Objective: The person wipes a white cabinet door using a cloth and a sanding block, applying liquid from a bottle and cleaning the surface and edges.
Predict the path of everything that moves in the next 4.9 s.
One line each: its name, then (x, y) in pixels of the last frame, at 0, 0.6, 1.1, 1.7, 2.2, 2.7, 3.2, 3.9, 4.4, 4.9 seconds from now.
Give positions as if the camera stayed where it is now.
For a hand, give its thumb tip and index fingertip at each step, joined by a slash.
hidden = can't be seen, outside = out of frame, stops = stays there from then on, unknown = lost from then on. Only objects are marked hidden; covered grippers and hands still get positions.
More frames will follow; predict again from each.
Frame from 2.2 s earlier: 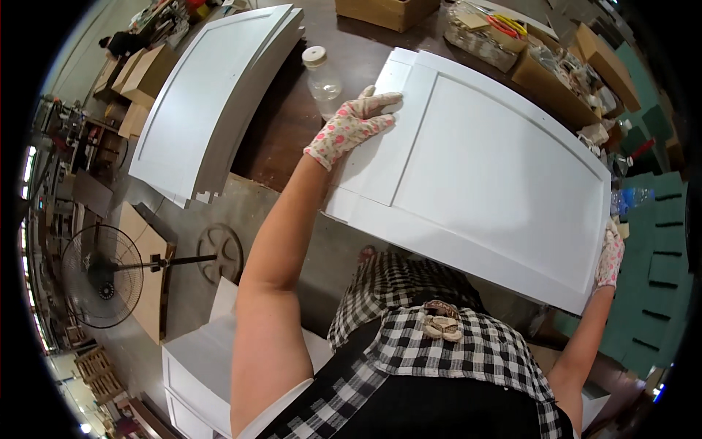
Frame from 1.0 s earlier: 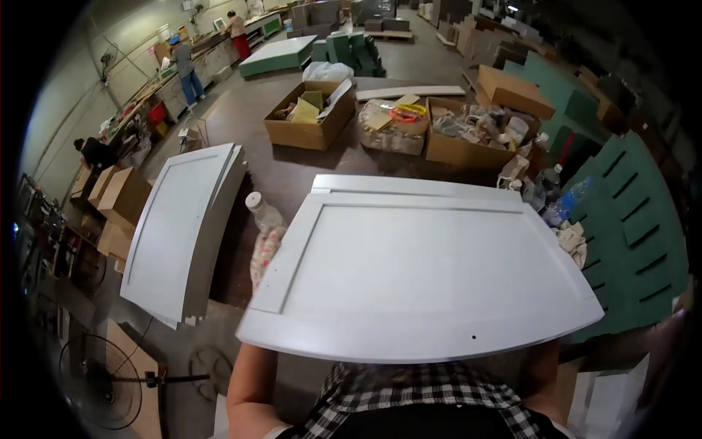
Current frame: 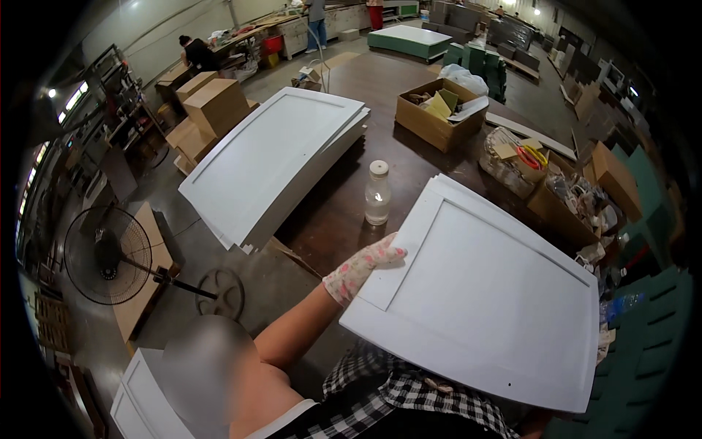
white cabinet door: (494, 291) (389, 179) (258, 143) (276, 140) stops
beige cloth rag: (604, 342) (563, 259) (528, 291) (518, 278) (453, 218) (563, 260) (578, 271) (551, 404) (582, 327) (545, 251)
left hand: (404, 251)/(416, 234) (244, 242)/(249, 231) (189, 204)/(199, 197) (258, 214)/(242, 186) (393, 304)/(382, 261) (386, 300)/(383, 261) (414, 201)/(418, 181) (399, 187)/(403, 174) (553, 309)/(554, 270) (528, 237)/(532, 224)
right hand: (594, 314)/(591, 303) (597, 252)/(588, 240) (565, 290)/(559, 276) (546, 273)/(544, 257) (413, 229)/(413, 207) (550, 243)/(550, 235) (558, 256)/(560, 245) (561, 400)/(564, 393) (580, 343)/(591, 320) (546, 345)/(549, 345)

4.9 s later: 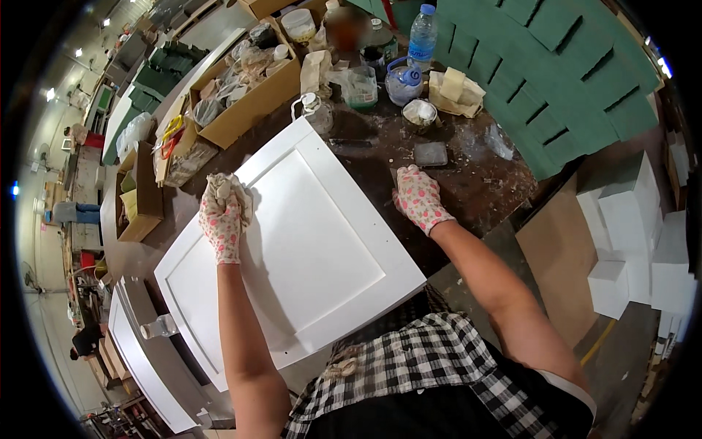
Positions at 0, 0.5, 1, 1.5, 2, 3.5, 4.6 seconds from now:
beige cloth rag: (230, 200) (234, 194) (238, 187) (237, 192) (235, 195) stops
small metal scraper blade: (395, 181) (405, 168) (415, 155) (313, 139) (310, 144) (369, 244) (315, 158)
left hand: (228, 194)/(219, 180) (235, 188)/(224, 173) (242, 185)/(229, 170) (247, 187)/(231, 173) (243, 194)/(227, 179) (243, 190)/(225, 176) (242, 197)/(225, 183)
right hand: (397, 187)/(403, 178) (434, 181)/(440, 171) (414, 156)/(414, 149) (326, 140)/(316, 135) (334, 143)/(312, 144) (384, 231)/(360, 235) (327, 147)/(313, 151)

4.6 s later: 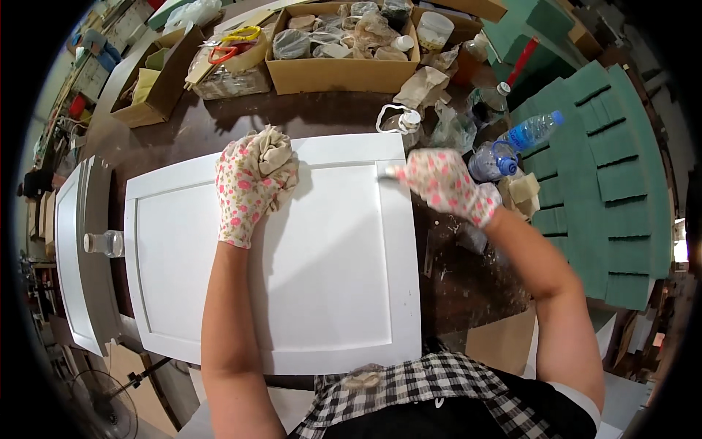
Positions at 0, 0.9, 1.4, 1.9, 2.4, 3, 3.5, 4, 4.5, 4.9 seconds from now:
small metal scraper blade: (386, 178) (386, 160) (382, 161) (381, 189) (380, 169) (385, 225) (391, 207) (390, 221) (387, 297) (392, 284)
right hand: (408, 178)/(392, 173) (405, 163)/(389, 156) (405, 168)/(389, 159) (405, 192)/(381, 182) (405, 174)/(381, 163) (413, 226)/(387, 218) (412, 210)/(395, 205) (412, 233)/(391, 221) (406, 297)/(390, 293) (419, 286)/(396, 279)

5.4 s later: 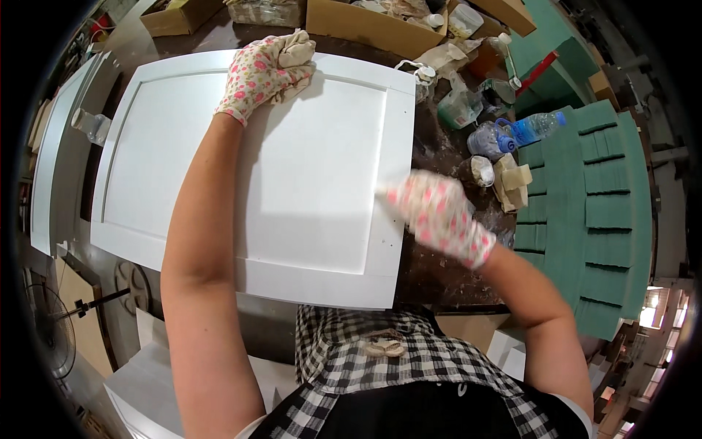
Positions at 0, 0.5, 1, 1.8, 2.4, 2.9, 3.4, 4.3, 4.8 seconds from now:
beige cloth rag: (293, 59) (299, 56) (299, 56) (302, 58) (289, 65) (291, 65) (281, 91) (284, 147) (285, 147)
small metal scraper blade: (381, 195) (380, 181) (377, 200) (387, 140) (379, 132) (375, 168) (379, 205) (371, 246) (366, 252)
left hand: (310, 68)/(297, 45) (310, 67)/(301, 38) (310, 69)/(302, 37) (313, 68)/(305, 45) (304, 75)/(297, 53) (306, 77)/(298, 55) (280, 95)/(279, 77) (288, 158)/(284, 123) (289, 160)/(284, 124)
right hand: (405, 204)/(384, 191) (397, 192)/(383, 177) (408, 208)/(377, 199) (395, 145)/(387, 140) (387, 137)/(380, 134) (389, 171)/(377, 167) (402, 208)/(379, 200) (402, 257)/(373, 240) (388, 257)/(361, 247)

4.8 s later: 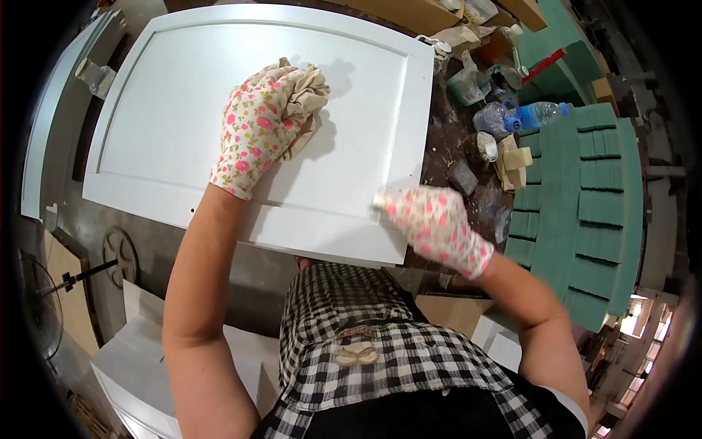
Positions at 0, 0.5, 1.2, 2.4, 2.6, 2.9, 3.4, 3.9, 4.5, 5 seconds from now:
beige cloth rag: (301, 98) (302, 96) (298, 104) (305, 96) (304, 96) (303, 97) (299, 96) (294, 104) (288, 105) (420, 59)
small metal scraper blade: (377, 206) (385, 177) (372, 205) (386, 191) (375, 221) (372, 225) (374, 218) (397, 64) (380, 199) (379, 86)
left hand: (303, 111)/(302, 75) (298, 106)/(304, 74) (298, 113)/(302, 81) (307, 104)/(314, 72) (304, 105)/(312, 73) (302, 104)/(307, 76) (304, 104)/(309, 75) (298, 110)/(301, 80) (293, 104)/(294, 80) (413, 77)/(415, 33)
right hand: (399, 213)/(374, 200) (403, 183)/(387, 172) (389, 195)/(383, 193) (403, 206)/(386, 192) (398, 229)/(380, 212) (392, 239)/(377, 222) (393, 238)/(374, 220) (407, 70)/(404, 66) (388, 207)/(383, 196) (379, 38)/(377, 36)

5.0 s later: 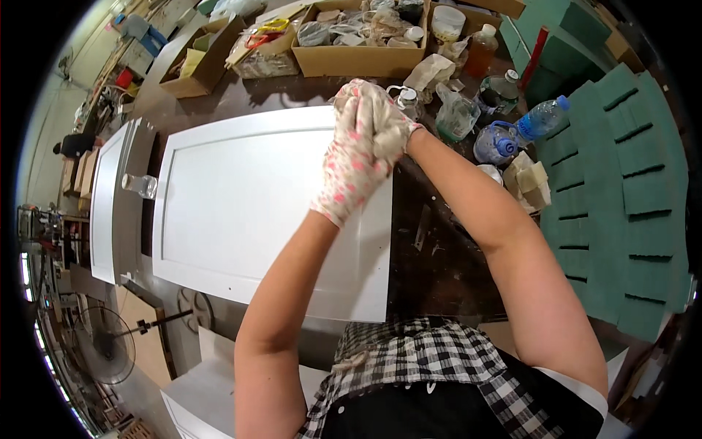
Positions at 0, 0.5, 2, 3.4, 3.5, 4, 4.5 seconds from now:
beige cloth rag: (378, 126) (306, 302) (324, 289) (333, 294) (329, 292) (220, 262) (168, 238)
small metal scraper blade: (349, 165) (340, 90) (373, 93) (368, 290) (364, 299) (372, 277) (293, 283)
left hand: (380, 144)/(364, 103) (324, 323)/(321, 295) (332, 309)/(340, 289) (334, 316)/(344, 294) (331, 315)/(341, 293) (225, 263)/(212, 248) (171, 238)/(162, 221)
right hand: (345, 113)/(344, 110) (346, 93)/(347, 89) (384, 102)/(384, 100) (385, 295)/(373, 281) (383, 307)/(373, 295) (388, 293)/(375, 280) (297, 305)/(294, 283)

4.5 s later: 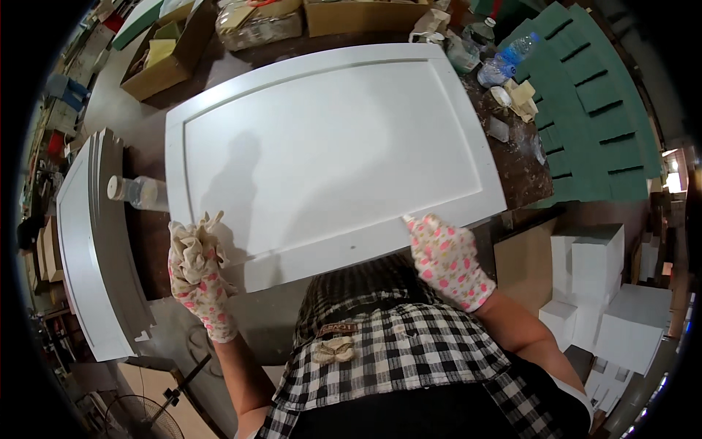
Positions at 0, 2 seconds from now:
white cabinet door: (326, 154) (289, 170)
small metal scraper blade: (406, 221) (351, 224)
left hand: (205, 247)/(181, 232) (217, 262)/(202, 247)
right hand: (419, 243)/(409, 219) (346, 239)/(344, 220)

